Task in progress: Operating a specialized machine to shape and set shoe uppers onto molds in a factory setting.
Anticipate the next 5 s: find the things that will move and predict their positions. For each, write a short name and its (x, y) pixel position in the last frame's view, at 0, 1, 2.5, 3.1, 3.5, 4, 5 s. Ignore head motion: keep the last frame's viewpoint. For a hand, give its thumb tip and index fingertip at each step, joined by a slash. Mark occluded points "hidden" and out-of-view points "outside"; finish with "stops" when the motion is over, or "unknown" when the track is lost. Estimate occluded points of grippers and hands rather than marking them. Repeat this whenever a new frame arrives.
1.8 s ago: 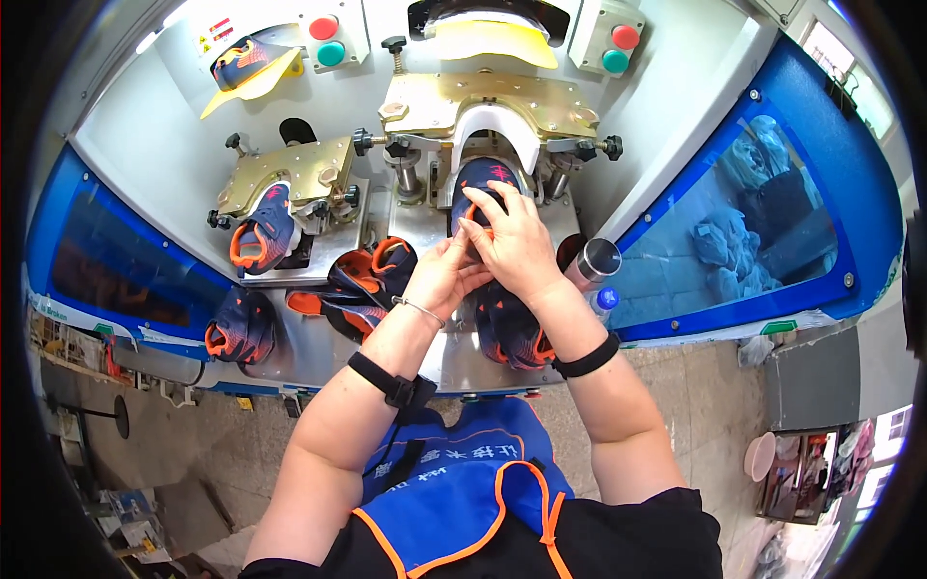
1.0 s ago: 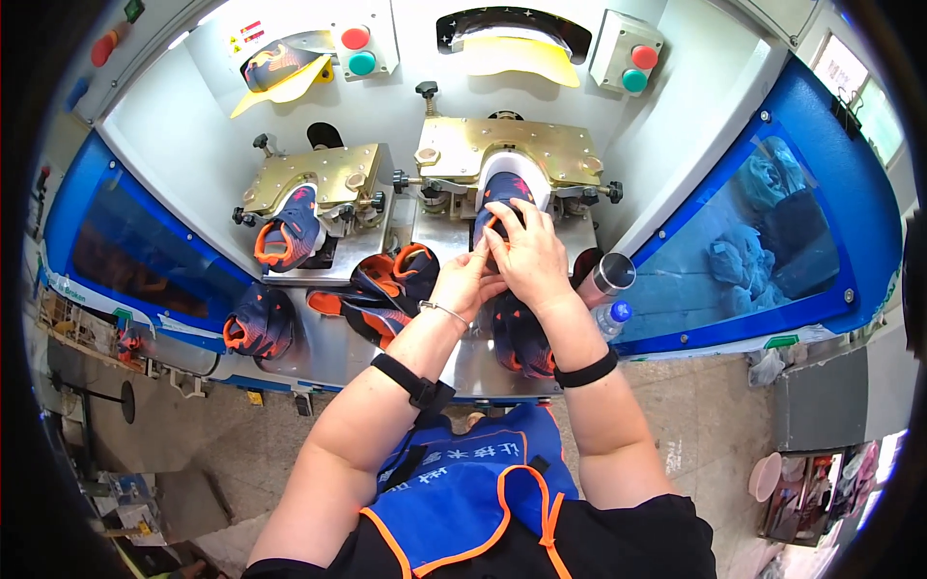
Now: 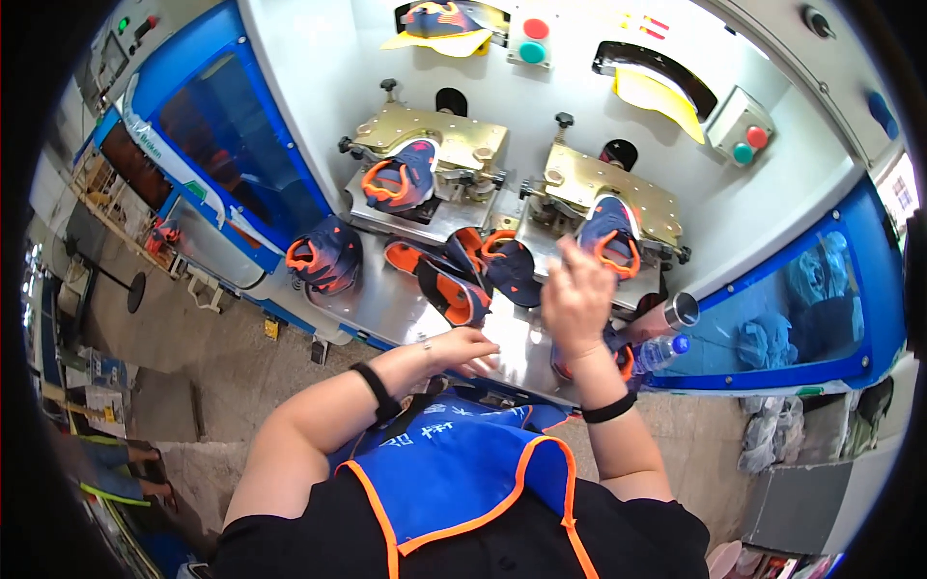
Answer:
navy and orange shoe upper: (453, 294) (594, 179) hidden hidden (672, 86) stops
navy and orange shoe upper: (465, 253) (465, 253) (449, 258) (440, 288) (470, 311) (445, 314) (367, 310)
navy and orange shoe upper: (408, 261) (408, 261) (408, 261) (408, 261) (408, 261) (408, 261) (420, 290)
left hand: (499, 345)/(496, 354) (427, 256)/(467, 256) (324, 327)/(343, 329) (427, 327)/(417, 280) (478, 339)/(485, 314) (424, 315)/(441, 318) (339, 349)/(344, 307)
right hand: (550, 278)/(554, 264) (593, 266)/(612, 254) (467, 266)/(480, 233) (516, 274)/(519, 258) (477, 312)/(468, 300) (452, 379)/(446, 361) (450, 322)/(466, 305)

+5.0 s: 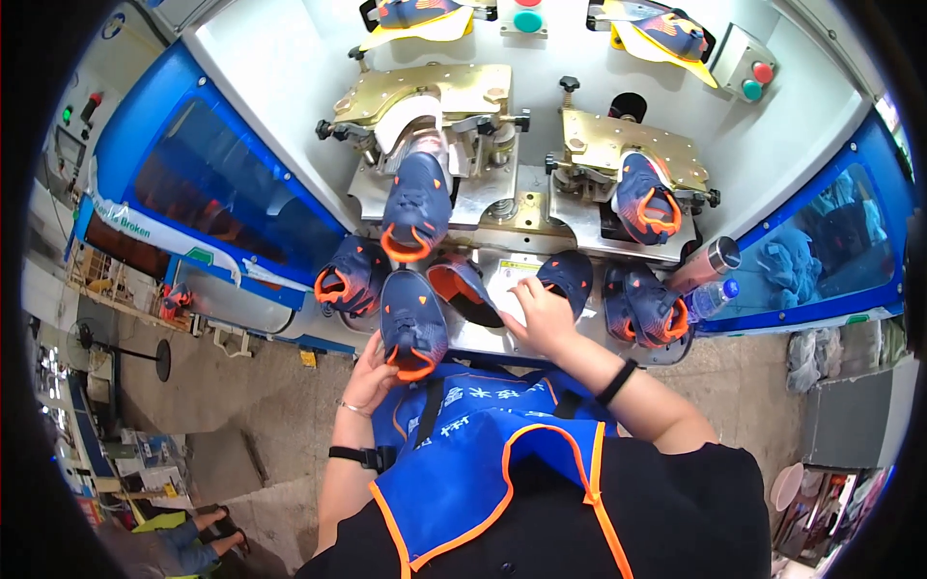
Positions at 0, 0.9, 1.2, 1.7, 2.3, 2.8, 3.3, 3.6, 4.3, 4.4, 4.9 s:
navy and orange shoe upper: (416, 207) (416, 207) (416, 207) (483, 286) (654, 326) (654, 300) (651, 295) (646, 302) stops
navy and orange shoe upper: (413, 12) (413, 12) (413, 12) (413, 12) (413, 12) (413, 12) (413, 12) (413, 12) (395, 140) (395, 189) (421, 165)
navy and orange shoe upper: (413, 323) (428, 331) (427, 335) (435, 302) (454, 293) stops
navy and orange shoe upper: (465, 291) (490, 272) (503, 278) (518, 272) (518, 272) (518, 272) (511, 280) (493, 298) stops
left hand: (396, 371)/(387, 326) (411, 345)/(411, 320) (413, 347)/(412, 319) (422, 330)/(411, 301) (622, 336)/(624, 343) (644, 308)/(646, 319) (510, 315)/(510, 322) (383, 326)/(384, 329) (374, 286)/(392, 287) (376, 248)/(398, 247) (402, 191)/(422, 188)
right hand: (503, 315)/(514, 294) (510, 315)/(505, 307) (514, 310)/(514, 300) (522, 293)/(517, 298) (685, 347)/(674, 336) (675, 326)/(682, 313) (653, 312)/(680, 284) (520, 227)/(511, 203) (402, 188)/(407, 179) (403, 239)/(405, 224) (411, 200)/(399, 174)

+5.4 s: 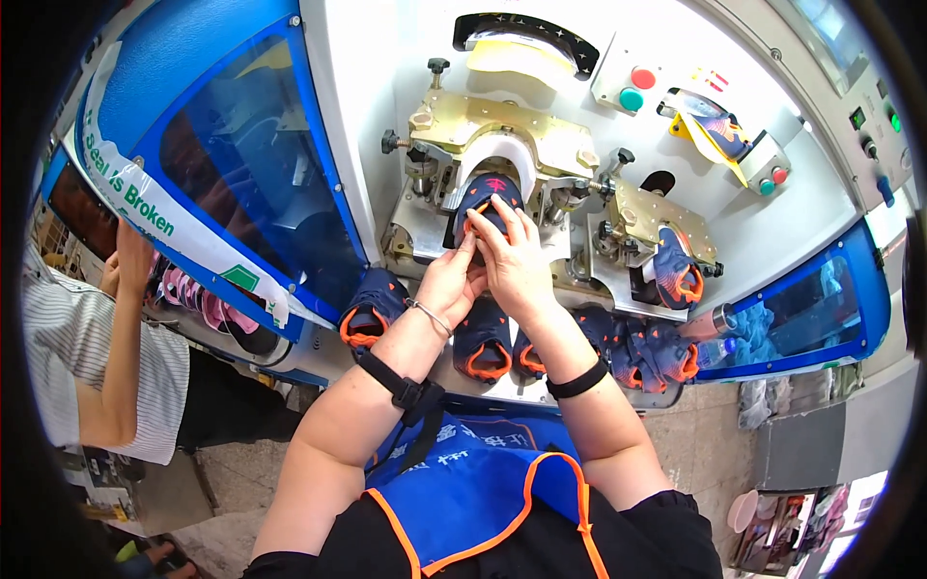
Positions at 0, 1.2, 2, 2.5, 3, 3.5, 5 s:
navy and orange shoe upper: (676, 268) (676, 268) (676, 268) (676, 268) (676, 268) (676, 268) (720, 349)
navy and orange shoe upper: (529, 358) (542, 332) (527, 38) stops
left hand: (465, 232)/(481, 230) (449, 244)/(462, 252) (465, 248)/(473, 260) (466, 251)/(474, 263) (452, 250)/(463, 258) (439, 248)/(455, 256) (685, 356)/(671, 364)
right hand: (479, 244)/(472, 215) (531, 379)/(536, 360) (524, 42)/(554, 23) (574, 145)/(592, 138) (549, 387)/(557, 391) (619, 370)/(625, 368) (698, 406)/(708, 395)

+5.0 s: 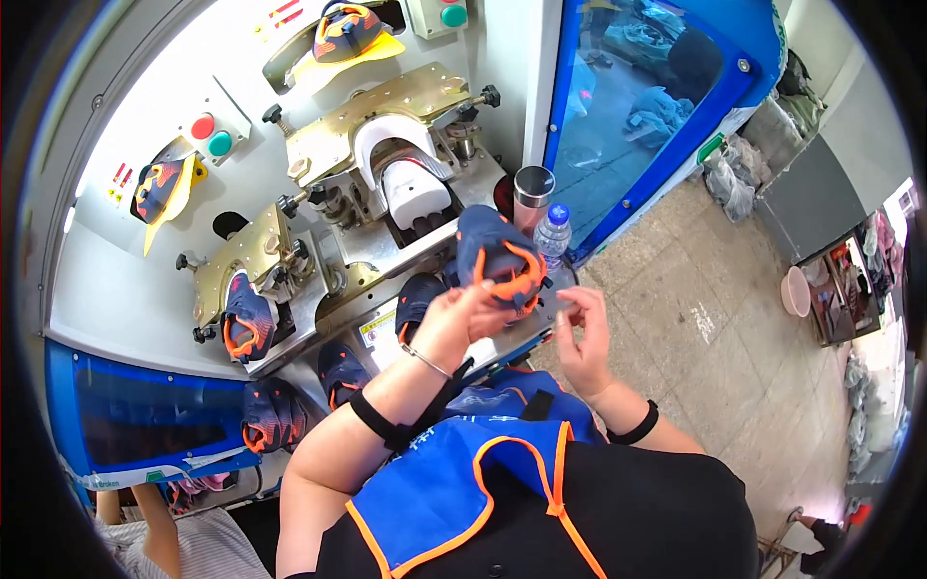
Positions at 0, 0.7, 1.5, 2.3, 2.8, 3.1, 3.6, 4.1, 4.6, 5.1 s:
navy and orange shoe upper: (497, 258) (503, 260) (513, 267) stops
navy and orange shoe upper: (345, 32) (345, 32) (363, 47) (413, 204) (404, 194) (401, 188) (402, 191) (407, 197) (416, 202) (416, 202)
navy and orange shoe upper: (419, 304) (419, 304) (419, 304) (419, 304) (419, 304) (419, 304) (419, 304) (419, 304) (424, 321) (342, 61)
left hand: (487, 282)/(493, 292) (502, 277)/(517, 298) (393, 354)/(409, 352) (413, 241)/(426, 240) (404, 224)/(423, 227) (404, 220)/(420, 227) (403, 222)/(422, 227) (413, 232)/(430, 239) (354, 325)/(369, 329) (334, 386)/(345, 389)
right hand: (562, 315)/(563, 297) (527, 272)/(523, 258) (349, 68)/(364, 61) (437, 247)/(432, 212) (413, 222)/(400, 196) (409, 218)/(398, 194) (410, 220)/(398, 195) (417, 233)/(405, 200) (433, 370)/(437, 350) (329, 80)/(357, 48)

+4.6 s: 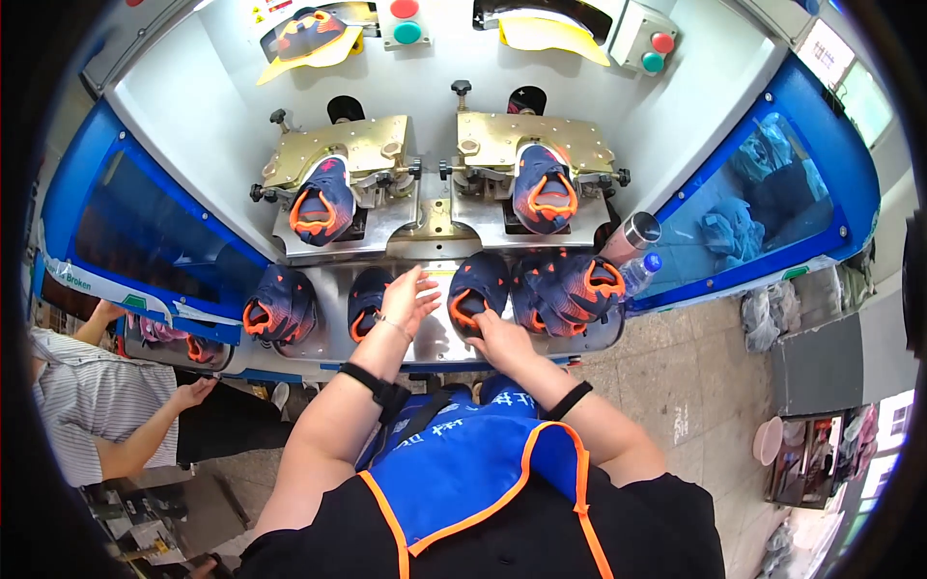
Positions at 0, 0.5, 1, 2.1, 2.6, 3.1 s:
navy and orange shoe upper: (585, 285) (585, 285) (585, 285) (585, 285) (587, 291) (567, 299)
navy and orange shoe upper: (478, 294) (549, 35) (565, 21) hidden hidden hidden
stack of navy shoe uppers: (280, 305) (280, 305) (280, 305) (325, 320) (373, 337) (507, 311)
left hand: (418, 264)/(427, 275) (365, 310)/(374, 317) (335, 346)/(343, 352) (319, 299)/(306, 323) (343, 314)/(359, 322) (499, 294)/(502, 302)
right hand: (469, 341)/(480, 324) (559, 50)/(589, 42) (637, 45)/(663, 62) (592, 363)/(575, 369) (627, 304)/(591, 305) (588, 319)/(566, 310)

